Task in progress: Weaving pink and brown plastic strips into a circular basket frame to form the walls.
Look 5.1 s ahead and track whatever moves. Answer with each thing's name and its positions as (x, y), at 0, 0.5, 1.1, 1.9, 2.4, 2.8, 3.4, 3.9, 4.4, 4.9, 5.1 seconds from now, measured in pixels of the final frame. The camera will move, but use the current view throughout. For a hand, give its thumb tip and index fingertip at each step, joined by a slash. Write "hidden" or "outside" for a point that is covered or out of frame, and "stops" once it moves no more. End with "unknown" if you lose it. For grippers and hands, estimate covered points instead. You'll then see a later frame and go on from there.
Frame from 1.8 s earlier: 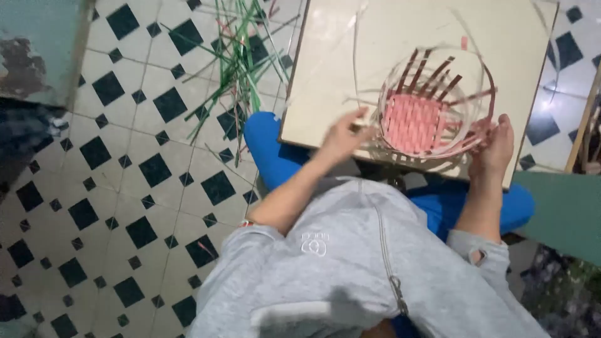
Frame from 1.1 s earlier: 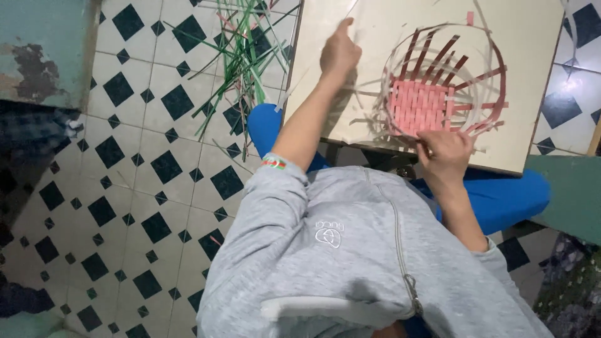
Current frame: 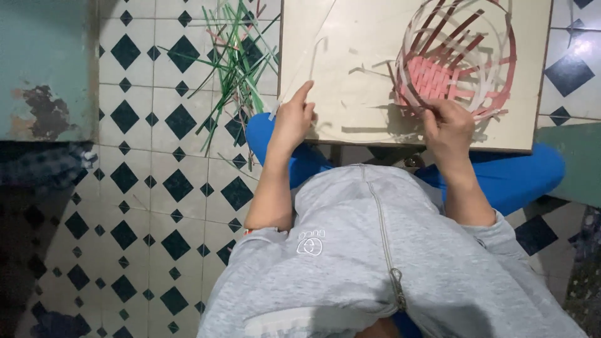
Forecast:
pink woven plastic basket: (446, 68) (432, 80) (443, 97) (444, 93) (445, 97) (441, 94) (442, 96) (442, 95) (442, 95) (447, 91) (447, 111)
left hand: (311, 104)/(311, 81) (350, 90)/(324, 54) (406, 63)/(409, 53) (450, 3)/(449, 8) outside (414, 34)/outside (402, 12)/(407, 8) (372, 46)/(394, 26) (372, 50)/(373, 33) (399, 53)/(396, 14) (452, 73)/(460, 48)
right hand: (426, 108)/(424, 105) (412, 147)/(415, 122) (496, 104)/(503, 89) (479, 115)/(488, 102) (488, 110)/(494, 96) (519, 108)/(524, 98) (490, 112)/(493, 102) (441, 129)/(440, 119) (434, 135)/(433, 129) (412, 117)/(408, 111) (454, 79)/(460, 55)

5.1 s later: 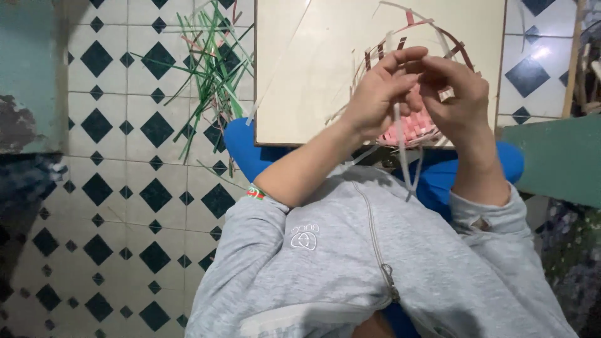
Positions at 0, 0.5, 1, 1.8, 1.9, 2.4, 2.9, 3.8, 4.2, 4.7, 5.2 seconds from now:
pink woven plastic basket: (413, 111) (389, 91) (401, 94) (397, 93) (398, 94) (399, 94) (403, 96) (390, 98) (391, 104) (387, 118) (382, 121)
left hand: (416, 75)/(422, 51) (458, 95)/(471, 72) (380, 29)/(384, 19) (380, 39)/(379, 36) (376, 46)/(377, 40) (375, 41)/(382, 40) (390, 32)/(389, 24) (363, 34)/(383, 27) (363, 43)/(379, 41) (353, 67)/(364, 71) (340, 68)/(345, 66)
right hand: (418, 81)/(421, 58) (435, 64)/(421, 30) (389, 14)/(382, 11) (391, 17)/(385, 13) (393, 17)/(390, 10) (404, 9)/(403, 9) (465, 52)/(461, 51) (428, 70)/(425, 68) (429, 67)/(424, 65) (427, 73)/(422, 69) (420, 79)/(415, 74)

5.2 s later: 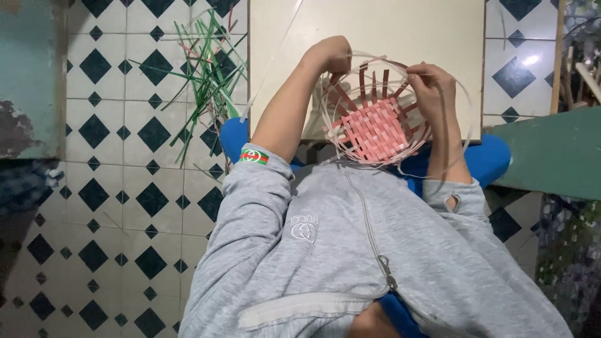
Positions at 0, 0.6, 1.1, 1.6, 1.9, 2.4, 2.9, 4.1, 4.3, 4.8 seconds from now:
pink woven plastic basket: (376, 117) (371, 120) (373, 121) (375, 119) (372, 121) (376, 118) (378, 117) (377, 106) stops
left hand: (333, 68)/(338, 65) (327, 82)/(335, 89) (332, 75)/(346, 76) (346, 69)/(350, 59) (330, 83)/(337, 87) (347, 63)/(350, 63) (340, 107)/(331, 104) (345, 90)/(338, 82) (334, 86)/(344, 77) (331, 74)/(339, 70)
right hand: (410, 75)/(405, 71) (401, 78)/(396, 75) (400, 78)/(396, 76) (401, 79)/(397, 76) (398, 85)/(394, 82) (401, 83)/(396, 84) (404, 91)/(396, 87) (398, 92)/(394, 92) stops

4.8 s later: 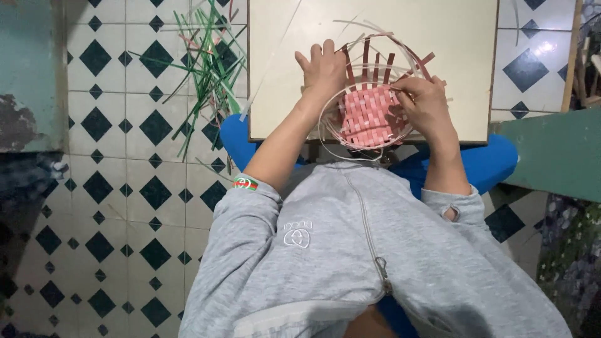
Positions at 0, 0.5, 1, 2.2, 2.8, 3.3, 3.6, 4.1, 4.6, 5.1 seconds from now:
pink woven plastic basket: (374, 101) (373, 98) (373, 98) (373, 100) (372, 97) (375, 95) (374, 97) (373, 112) (369, 122) (374, 122)
left hand: (330, 72)/(338, 68) (340, 61)/(348, 58) (346, 59)/(356, 42) (355, 67)/(365, 61) (351, 52)/(347, 53) (337, 75)/(342, 81) (346, 52)/(355, 50) (359, 61)/(354, 71) (351, 66)/(356, 69) (353, 61)/(355, 73)
right hand: (400, 92)/(392, 91) (399, 94)/(390, 92) (398, 94)/(390, 91) (395, 95)/(387, 91) (402, 78)/(398, 74) (438, 78)/(436, 64) (444, 68)/(440, 69) (379, 120)/(379, 117) (369, 108)/(370, 107) (364, 112)/(368, 115)

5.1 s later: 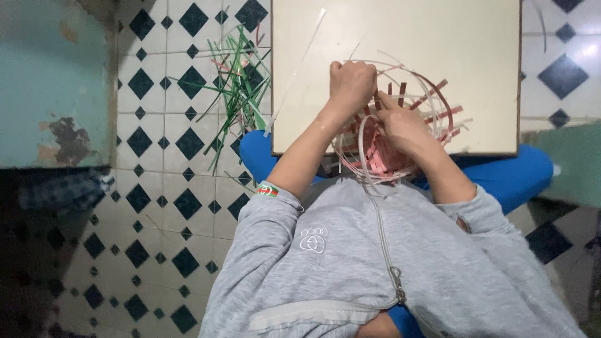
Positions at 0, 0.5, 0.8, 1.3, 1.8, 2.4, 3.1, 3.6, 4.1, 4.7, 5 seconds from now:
left hand: (368, 75)/(371, 87) (387, 80)/(387, 76) (384, 82)/(386, 81) (387, 79)/(386, 80) (370, 80)/(378, 80) (366, 84)/(377, 87) (390, 83)/(385, 89) (384, 82)/(389, 84) (380, 81)/(385, 87) (383, 86)/(386, 95) (389, 87)/(388, 90)
right hand: (379, 124)/(383, 127) (392, 97)/(392, 93) (384, 92)/(384, 99) (388, 99)/(386, 112) (383, 96)/(382, 108) (381, 97)/(385, 107) (391, 90)/(383, 101) (391, 94)/(390, 104) (393, 101)/(387, 105) (412, 90)/(411, 86) (411, 90)/(416, 89)

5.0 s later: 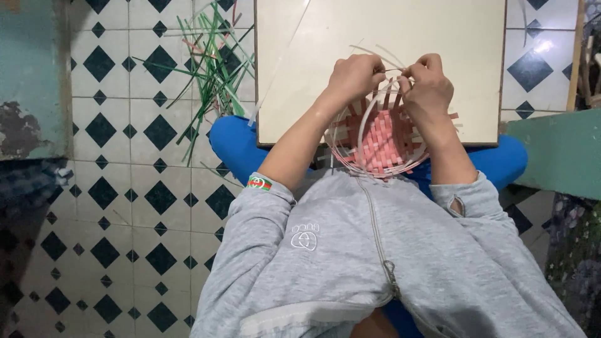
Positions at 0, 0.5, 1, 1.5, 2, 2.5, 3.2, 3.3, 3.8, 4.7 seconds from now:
left hand: (381, 74)/(379, 76) (374, 73)/(380, 79) (374, 87)/(384, 80) (375, 83)/(380, 67) (358, 76)/(367, 47) (355, 54)/(361, 68) (346, 57)/(359, 69) (352, 60)/(363, 71) (353, 67)/(365, 70) (391, 78)/(375, 70)
right hand: (402, 77)/(407, 76) (404, 79)/(405, 85) (401, 78)/(397, 76) (448, 61)/(446, 57) (433, 69)/(429, 64) (444, 107)/(444, 100) (440, 105)/(438, 102) (441, 105)/(438, 100) (443, 105)/(440, 99) (432, 107)/(435, 91)

